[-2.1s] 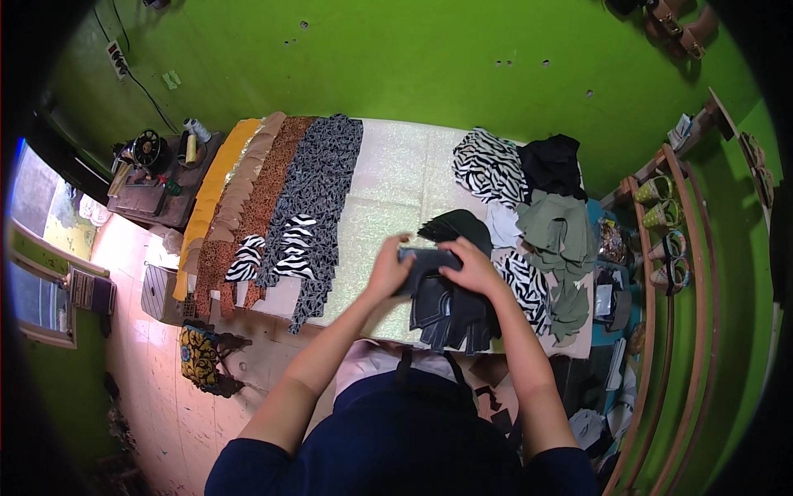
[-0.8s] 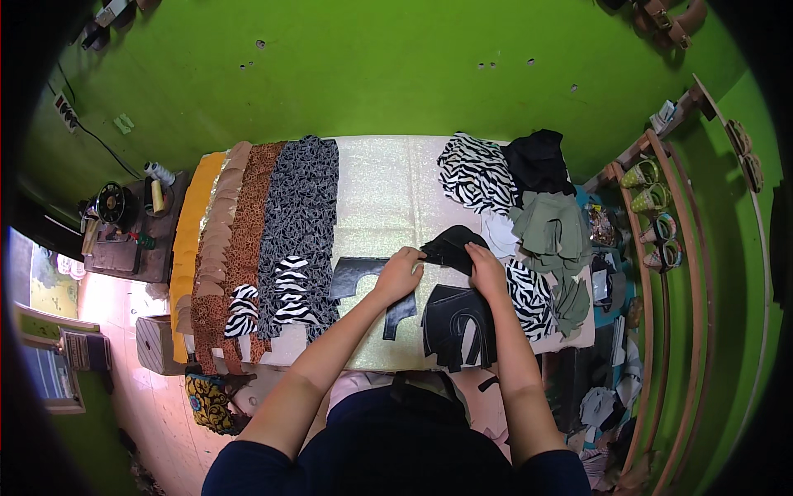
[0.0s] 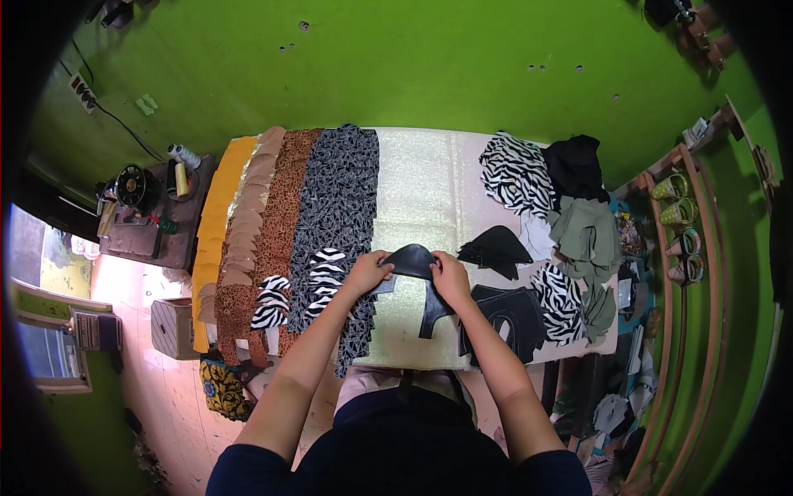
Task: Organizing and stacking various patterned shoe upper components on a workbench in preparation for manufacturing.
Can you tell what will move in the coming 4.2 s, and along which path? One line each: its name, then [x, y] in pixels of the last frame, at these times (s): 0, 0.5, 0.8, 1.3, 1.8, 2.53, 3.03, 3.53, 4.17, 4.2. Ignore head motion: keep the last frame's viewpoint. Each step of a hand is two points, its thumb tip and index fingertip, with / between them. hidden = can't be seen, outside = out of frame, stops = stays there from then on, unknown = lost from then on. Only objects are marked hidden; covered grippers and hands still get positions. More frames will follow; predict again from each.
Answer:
black U-shaped leather shoe upper: [429, 290] [402, 272] [411, 285] [359, 353] [304, 357] [305, 347] [308, 346] [312, 348] [341, 335] [341, 335]
black rounded leather toe piece: [410, 259] [415, 261] [420, 260] [383, 261] [330, 307] [329, 313] [326, 314] [328, 318] [318, 318] [318, 318]
left hand: [394, 266]/[392, 263] [394, 272]/[389, 253] [398, 268]/[398, 251] [353, 271]/[340, 244] [309, 316]/[299, 295] [312, 328]/[305, 308] [318, 334]/[309, 301] [319, 331]/[309, 303] [436, 323]/[437, 305] [446, 321]/[446, 303]
right hand: [432, 265]/[435, 255] [433, 269]/[446, 255] [441, 270]/[454, 260] [409, 274]/[417, 255] [356, 307]/[364, 288] [374, 329]/[380, 313] [354, 333]/[368, 309] [354, 334]/[372, 316] [481, 306]/[485, 286] [487, 306]/[489, 285]

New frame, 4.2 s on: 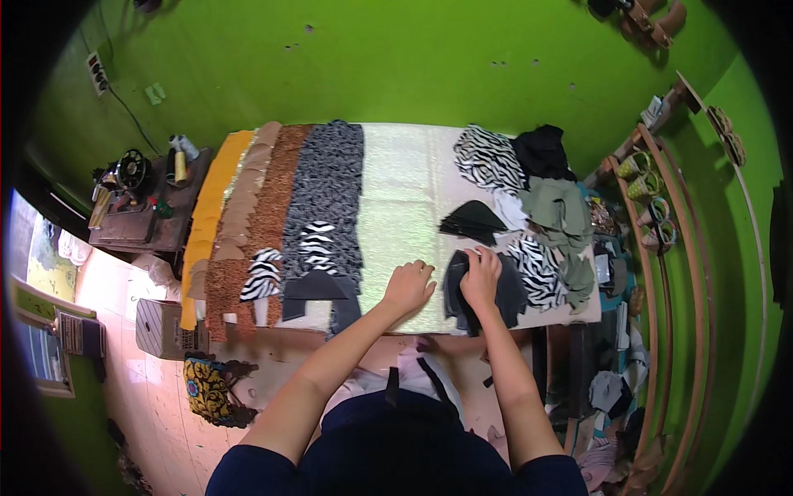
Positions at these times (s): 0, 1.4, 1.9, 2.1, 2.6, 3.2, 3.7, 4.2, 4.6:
black U-shaped leather shoe upper: [493, 283] [415, 217] [415, 194] [415, 194] [415, 194] [396, 214] [412, 236] [403, 252] [334, 310]
black rounded leather toe piece: [472, 218] [472, 218] [465, 217] [466, 216] [414, 206] [385, 228] [395, 229] [385, 231] [323, 288]
left hand: [429, 286]/[428, 269] [374, 225]/[375, 216] [446, 221]/[441, 221] [449, 218]/[444, 214] [390, 218]/[388, 218] [367, 242]/[362, 231] [381, 237]/[382, 219] [357, 241]/[344, 219] [303, 303]/[290, 285]
right hand: [468, 272]/[467, 251] [408, 234]/[404, 220] [471, 231]/[474, 203] [472, 229]/[473, 206] [421, 222]/[423, 206] [398, 245]/[399, 232] [407, 241]/[414, 231] [408, 239]/[413, 223] [348, 294]/[362, 268]

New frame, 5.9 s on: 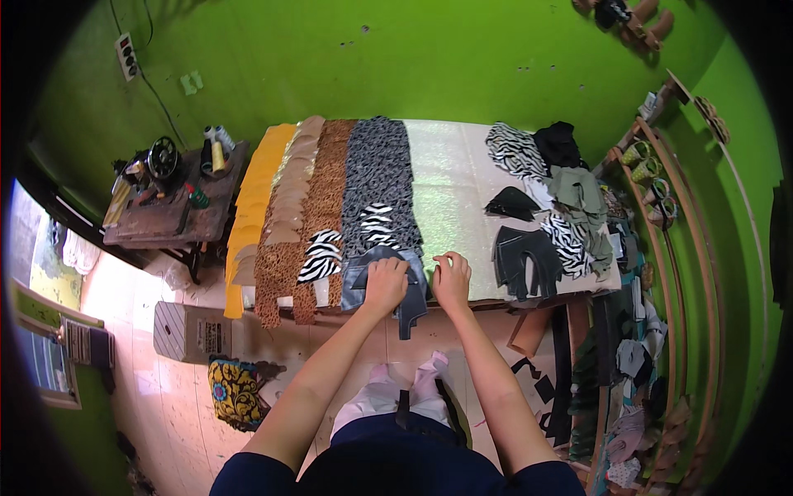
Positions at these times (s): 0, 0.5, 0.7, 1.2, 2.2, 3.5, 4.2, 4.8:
black U-shaped leather shoe upper: [525, 248] [525, 248] [526, 248] [515, 223] [438, 205] [451, 216] [455, 216] [431, 145]
black rounded leather toe piece: [511, 202] [511, 202] [511, 202] [511, 202] [499, 198] [436, 198] [437, 201] [422, 131]
left hand: [404, 275]/[406, 265] [495, 254]/[493, 244] [512, 263]/[502, 239] [499, 238]/[489, 216] [490, 212]/[487, 199] [422, 218]/[416, 211] [424, 219]/[420, 205] [401, 141]/[393, 129]
right hand: [438, 269]/[437, 258] [517, 252]/[514, 230] [520, 256]/[514, 237] [512, 230]/[509, 212] [503, 205]/[502, 195] [448, 210]/[446, 201] [450, 216]/[451, 207] [432, 144]/[438, 139]

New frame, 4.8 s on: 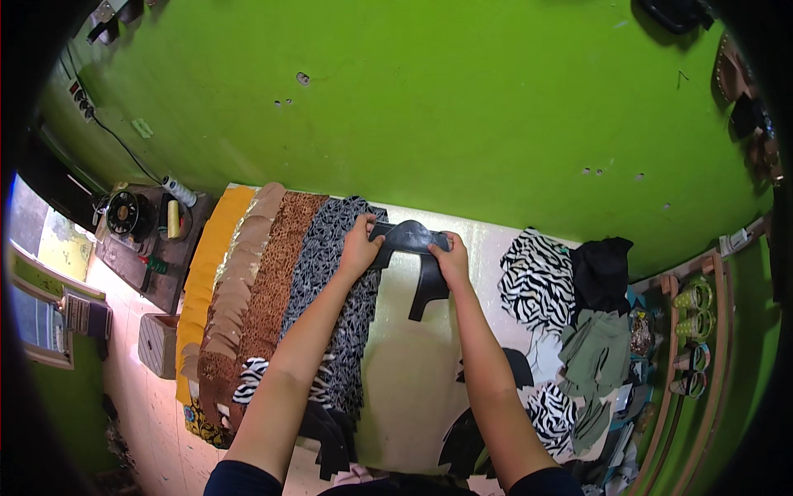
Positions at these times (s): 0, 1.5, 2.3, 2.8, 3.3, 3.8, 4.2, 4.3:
black U-shaped leather shoe upper: [421, 254] [411, 228] stops
black rounded leather toe piece: [410, 236] [399, 217] stops
black U-shaped leather shoe upper: hidden [485, 458] [448, 444] [431, 392] [427, 385] [427, 385] [427, 385] [419, 385]
black rounded leather toe piece: hidden [502, 369] [502, 369] [502, 369] [497, 369] [467, 345] [405, 347] [404, 350]
left hand: [383, 240]/[375, 219] [475, 408]/[476, 393] [420, 384]/[417, 376] [413, 353]/[412, 348] [481, 357]/[479, 350] [445, 338]/[447, 339] [387, 351]/[378, 351] [386, 355]/[376, 354]
right hand: [428, 246]/[441, 235] [489, 399]/[489, 390] [455, 398]/[458, 384] [428, 353]/[432, 340] [489, 357]/[494, 347] [468, 346]/[479, 327] [424, 337]/[425, 324] [421, 339]/[421, 327]

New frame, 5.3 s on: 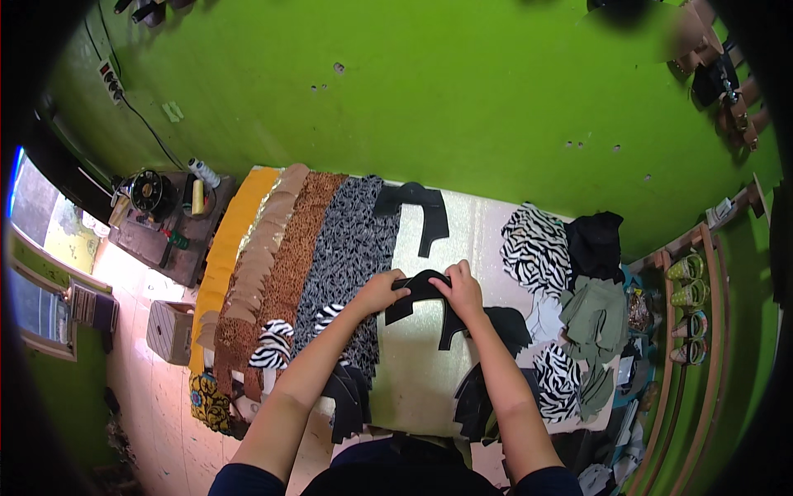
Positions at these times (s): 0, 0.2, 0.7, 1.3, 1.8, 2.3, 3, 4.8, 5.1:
black U-shaped leather shoe upper: [434, 295] [432, 252] [416, 212] [423, 212] stops
black rounded leather toe piece: [424, 284] [421, 239] [410, 200] stops
black U-shaped leather shoe upper: hidden hidden hidden hidden [483, 376] [485, 377] [427, 325] [427, 333] [425, 332]
black rounded leather toe piece: hidden hidden hidden hidden [503, 331] [503, 331] [503, 331] [416, 321] [417, 322]
left hand: [407, 293]/[402, 281] [400, 246]/[394, 232] [389, 212]/[384, 200] [449, 305]/[447, 303] [477, 394]/[478, 374] [469, 386]/[478, 360] [405, 333]/[411, 310] [397, 324]/[389, 318] [398, 327]/[399, 311]
right hand: [430, 281]/[449, 277] [431, 238]/[445, 233] [425, 207]/[432, 198] [463, 288]/[464, 278] [491, 384]/[498, 368] [491, 381]/[496, 362] [424, 328]/[426, 312] [430, 324]/[438, 311] [432, 327]/[452, 312]

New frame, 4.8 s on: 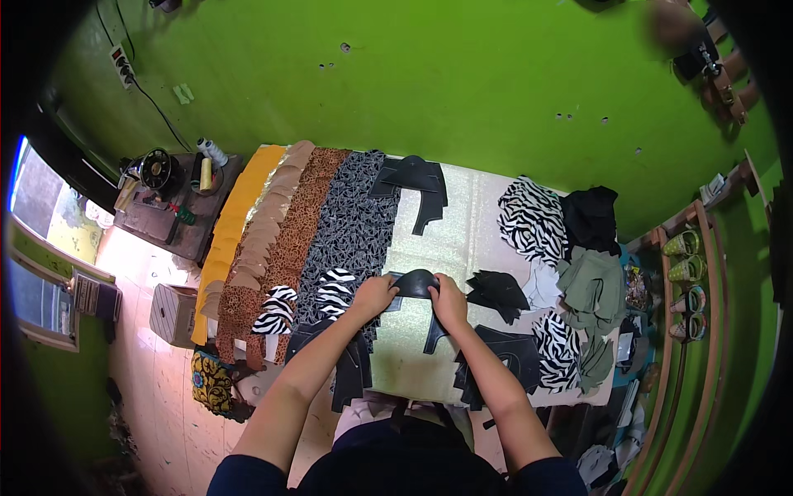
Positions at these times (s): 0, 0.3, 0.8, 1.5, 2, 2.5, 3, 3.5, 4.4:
black U-shaped leather shoe upper: [428, 298] [425, 296] [434, 252] [416, 189] [421, 192] stops
black rounded leather toe piece: [416, 283] [417, 283] [419, 234] [409, 175] stops
black U-shaped leather shoe upper: hidden hidden hidden hidden [483, 358] [491, 348] [485, 345] [481, 295] [416, 274]
left hand: [398, 288]/[390, 283] [399, 292]/[400, 275] [402, 241]/[403, 224] [390, 195]/[388, 186] [439, 286]/[438, 281] [477, 355]/[474, 333] [469, 340]/[465, 333] [437, 299]/[430, 297] [465, 290]/[460, 286]
right hand: [429, 288]/[437, 276] [432, 292]/[451, 276] [438, 243]/[444, 234] [428, 202]/[429, 195] [465, 286]/[462, 275] [499, 351]/[503, 334] [502, 357]/[509, 335] [498, 300]/[501, 301] [495, 302]/[499, 285]

